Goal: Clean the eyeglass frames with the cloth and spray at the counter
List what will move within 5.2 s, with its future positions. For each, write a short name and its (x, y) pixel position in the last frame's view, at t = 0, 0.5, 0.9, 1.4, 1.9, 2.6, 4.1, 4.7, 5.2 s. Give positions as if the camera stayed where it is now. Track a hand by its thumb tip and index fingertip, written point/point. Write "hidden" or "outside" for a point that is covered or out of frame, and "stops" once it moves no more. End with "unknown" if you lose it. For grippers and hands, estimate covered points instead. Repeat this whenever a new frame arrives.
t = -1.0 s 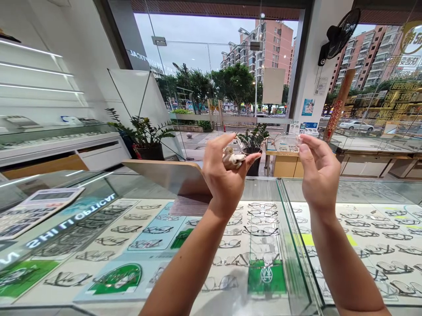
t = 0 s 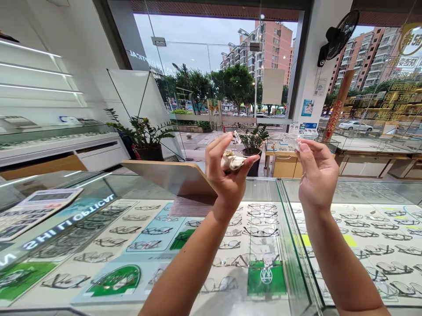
clear-framed eyeglasses: (269, 142) (269, 143) (269, 144) (270, 146) (269, 148) (272, 157) (260, 252) (266, 258) (266, 258)
beige cleaning cloth: (233, 162) (231, 160) (233, 159) (233, 159) (234, 161) (255, 177) hidden hidden hidden
left hand: (257, 157)/(233, 136) (257, 157)/(234, 134) (258, 158)/(236, 133) (257, 155)/(236, 134) (258, 153)/(234, 137) (266, 155)/(267, 167) (246, 200)/(240, 207) (256, 218)/(254, 220) (259, 230)/(259, 228)
right hand: (301, 144)/(300, 142) (300, 144)/(296, 142) (300, 144)/(297, 142) (299, 144)/(298, 143) (295, 145)/(293, 146) (268, 166)/(266, 152) (261, 242)/(264, 245) (260, 245)/(266, 250) (260, 245)/(263, 249)

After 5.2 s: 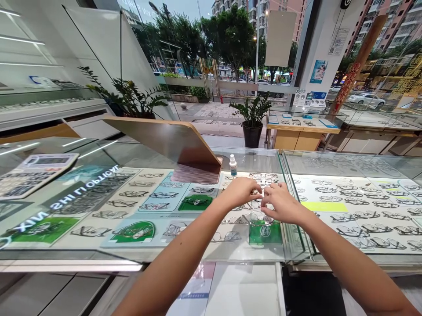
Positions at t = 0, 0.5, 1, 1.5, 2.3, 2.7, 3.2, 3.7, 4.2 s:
thin dark-framed eyeglasses: (261, 196) (264, 195) (269, 175) (277, 174) (276, 167) (280, 174) (278, 170) (274, 166) (286, 166)
left hand: (260, 196)/(260, 195) (261, 196)/(259, 199) (265, 174)/(260, 181) (270, 182)/(268, 179) (268, 181)/(267, 174) (271, 186)/(271, 177) (270, 182)/(268, 175) (267, 177)/(264, 170) (273, 187)/(270, 179)
right hand: (260, 208)/(263, 211) (262, 208)/(264, 212) (266, 181)/(267, 185) (272, 177)/(271, 181) (283, 169)/(297, 157) (277, 173)/(293, 162) (286, 176)/(291, 161) (285, 179)/(280, 164) (269, 179)/(266, 177)

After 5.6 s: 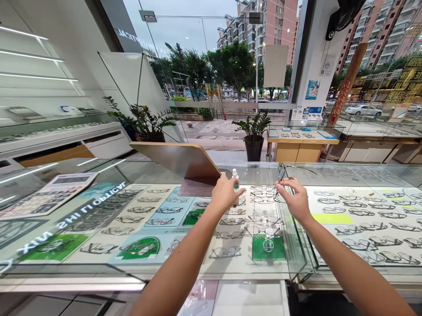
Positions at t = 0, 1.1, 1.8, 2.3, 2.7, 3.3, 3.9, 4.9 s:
thin dark-framed eyeglasses: (281, 182) (282, 179) (268, 191) (265, 195) (271, 188) stops
small white-capped spray bottle: (235, 180) (239, 172) (249, 188) (254, 190) (258, 196) (250, 186) (231, 177) (231, 178)
left hand: (244, 188)/(238, 186) (246, 178)/(236, 174) (250, 176)/(254, 188) (260, 185)/(256, 192) (267, 194)/(262, 197) (257, 186)/(253, 186) (234, 179)/(233, 179) (237, 180)/(230, 169)
right hand: (276, 184)/(275, 186) (277, 182)/(276, 185) (267, 193)/(266, 197) (265, 198)/(265, 203) (271, 190)/(270, 194) stops

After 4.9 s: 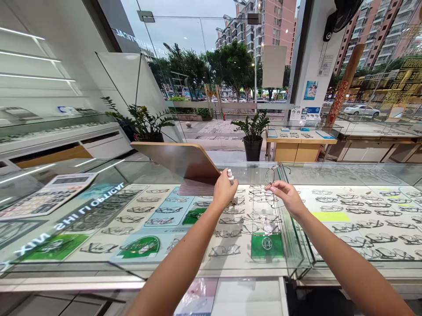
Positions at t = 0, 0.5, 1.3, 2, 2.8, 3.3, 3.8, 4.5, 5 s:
beige cleaning cloth: (234, 201) (234, 201) (231, 199) (246, 183) (256, 186) (259, 192) (265, 187) (267, 192) (269, 192)
left hand: (235, 179)/(229, 169) (236, 174)/(233, 164) (226, 203)/(230, 197) (245, 178)/(247, 179) (254, 187)/(257, 184) (258, 184)/(254, 187) (264, 186)/(260, 190) (273, 195)/(269, 191) (277, 200)/(273, 195)

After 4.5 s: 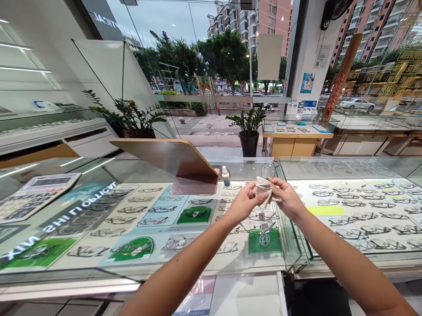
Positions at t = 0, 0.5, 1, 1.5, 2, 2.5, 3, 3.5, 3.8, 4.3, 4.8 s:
thin dark-framed eyeglasses: (268, 177) (268, 177) (268, 178) (266, 178) (267, 179) (265, 180) (261, 186) (260, 188) (260, 190) (260, 189) (257, 186)
beige cleaning cloth: (263, 190) (265, 191) (260, 190) (263, 192) (264, 194) (258, 189) (252, 181) (256, 182) (256, 186) (257, 181) (250, 180)
left hand: (270, 192)/(266, 187) (274, 198)/(270, 192) (263, 187)/(259, 199) (272, 200)/(268, 195) (270, 196)/(264, 200) (261, 188)/(260, 200) (245, 173)/(256, 180) (259, 185)/(258, 183) (263, 188)/(260, 187) (262, 188)/(259, 185) (248, 174)/(253, 180)
right hand: (270, 185)/(266, 183) (269, 185)/(266, 184) (267, 188)/(265, 186) (268, 187)/(268, 187) (268, 188)/(268, 187) (266, 189)/(265, 189) (260, 194)/(264, 195) (260, 194)/(259, 195) (255, 198)/(249, 193) (260, 192)/(254, 190) (260, 192)/(260, 193)

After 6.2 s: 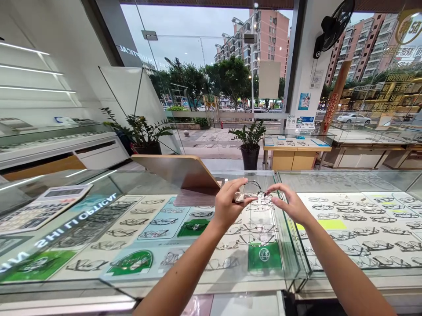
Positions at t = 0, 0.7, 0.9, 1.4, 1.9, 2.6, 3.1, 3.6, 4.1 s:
thin dark-framed eyeglasses: (260, 192) (269, 151) stops
beige cleaning cloth: (239, 197) (227, 158) (224, 160) (224, 156) (230, 159) (232, 161) (233, 161) (230, 154) (232, 153)
left hand: (256, 197)/(249, 182) (256, 158)/(238, 141) (250, 159)/(239, 141) (248, 156)/(239, 139) (255, 156)/(242, 139) (257, 157)/(244, 140) (258, 158)/(244, 140) (255, 153)/(245, 140) (254, 154)/(247, 143)
right hand: (270, 197)/(267, 193) (281, 164)/(286, 143) (283, 159)/(286, 142) (282, 156)/(284, 140) (279, 158)/(283, 146) (281, 159)/(284, 149) stops

